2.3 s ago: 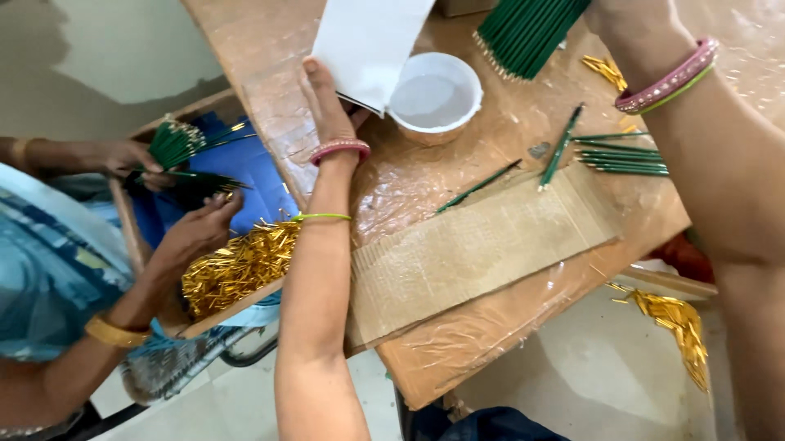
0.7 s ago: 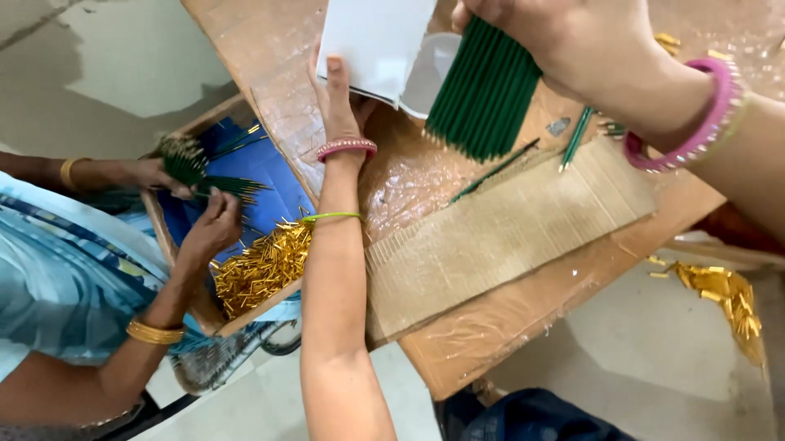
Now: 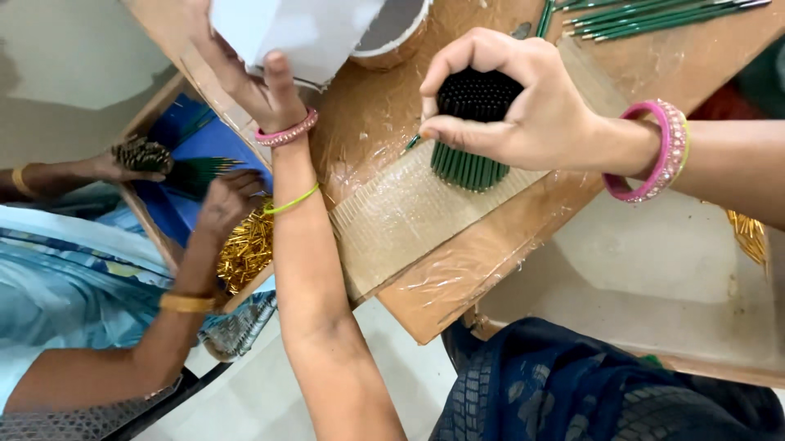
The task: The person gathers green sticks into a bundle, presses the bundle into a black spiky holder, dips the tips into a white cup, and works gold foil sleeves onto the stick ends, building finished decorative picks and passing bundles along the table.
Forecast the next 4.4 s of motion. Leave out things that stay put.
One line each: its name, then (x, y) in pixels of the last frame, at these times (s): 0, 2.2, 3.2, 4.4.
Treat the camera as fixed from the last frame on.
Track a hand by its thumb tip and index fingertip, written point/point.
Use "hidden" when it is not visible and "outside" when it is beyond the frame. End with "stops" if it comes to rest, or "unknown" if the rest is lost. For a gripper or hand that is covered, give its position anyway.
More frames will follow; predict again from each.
bundle of green sticks: (475, 129) (493, 205) (520, 240) (511, 268)
white cardboard box: (297, 34) outside outside hidden
right hand: (429, 132)/(435, 95) (475, 275)/(448, 271) (620, 228)/(612, 220) (618, 236)/(606, 228)

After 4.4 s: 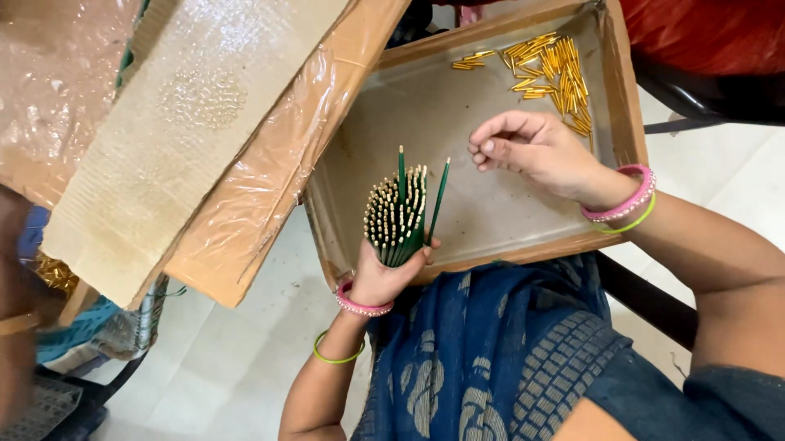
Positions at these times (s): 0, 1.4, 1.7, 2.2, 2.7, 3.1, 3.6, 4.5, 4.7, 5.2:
bundle of green sticks: (396, 220) (392, 243) (400, 230) (366, 223) (387, 234) (393, 241) (368, 218) (397, 243) (404, 241) (369, 220)
single green stick: (438, 202) (437, 229) (435, 195) (330, 170) (330, 170) (330, 170) (330, 170) hidden hidden hidden
single green stick: hidden hidden hidden hidden (434, 215) (447, 231) hidden hidden hidden hidden
gold foil sleeve: hidden hidden hidden hidden (479, 143) (469, 176) hidden hidden hidden hidden
left hand: (425, 248)/(425, 234) (421, 278)/(421, 261) (417, 268)/(417, 253) (395, 249)/(395, 240) (418, 264)/(418, 247) (425, 281)/(426, 257) (387, 249)/(376, 233) (425, 279)/(430, 259) (429, 279)/(433, 261) (387, 247)/(380, 240)
right hand: (491, 147)/(476, 141) (461, 174)/(447, 180) (442, 199)/(442, 200) (482, 92)/(475, 81) (484, 148)/(470, 143) (474, 177)/(460, 183) (472, 162)/(452, 153) (473, 178)/(459, 184) (460, 203)/(454, 205) (493, 147)/(483, 135)

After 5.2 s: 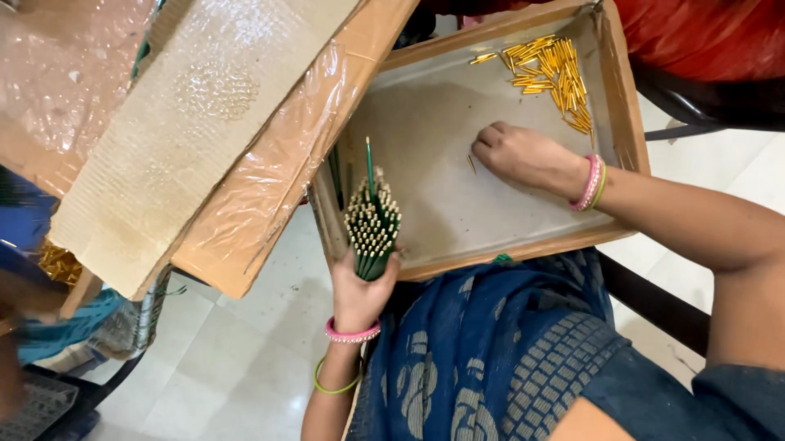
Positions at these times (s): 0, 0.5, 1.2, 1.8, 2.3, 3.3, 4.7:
bundle of green sticks: (372, 228) (386, 247) (391, 228) (389, 247) (397, 247) (385, 238) (411, 193)
gold foil sleeve: (471, 163) hidden hidden (476, 164) (464, 192) hidden hidden
left hand: (389, 255)/(382, 247) (420, 280)/(422, 259) (401, 256)/(392, 242) (419, 276)/(421, 255) (425, 281)/(428, 263) (420, 272)/(421, 251) (429, 236)/(417, 214)
right hand: (493, 156)/(483, 145) (481, 169)/(463, 172) (469, 199)/(449, 186) (480, 170)/(465, 169) (462, 206)/(455, 207) (496, 153)/(478, 147) (493, 142)/(481, 110)

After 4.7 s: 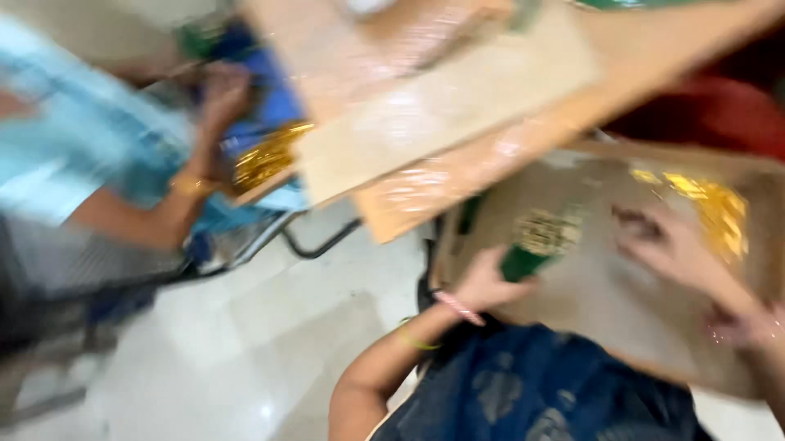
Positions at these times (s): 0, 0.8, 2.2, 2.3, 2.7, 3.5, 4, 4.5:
bundle of green sticks: (537, 241) (598, 228) (595, 237) (592, 234) (592, 224) (595, 221) (599, 218) (599, 217)
left hand: (535, 284)/(530, 261) (582, 245)/(590, 214) (590, 257)/(592, 206) (591, 259)/(593, 207) (591, 245)/(588, 194) (591, 239)/(583, 194) (592, 233)/(599, 207) (593, 230)/(600, 206)
right hand: (628, 240)/(629, 210) (552, 254)/(571, 215) (557, 250)/(600, 201) (556, 249)/(598, 202) (556, 245)/(594, 198) stops

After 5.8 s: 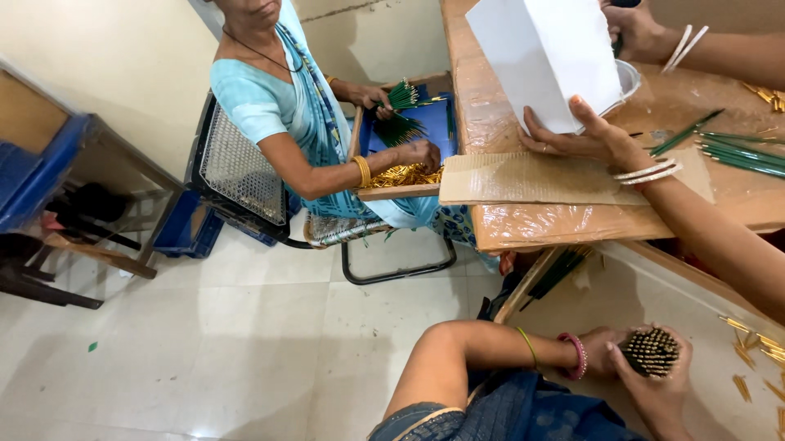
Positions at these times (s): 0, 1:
bundle of green sticks: (649, 352) (547, 339)
left hand: (633, 368)/(650, 347) (551, 382)/(556, 370)
right hand: (612, 350)/(661, 328) (679, 372)/(681, 343)

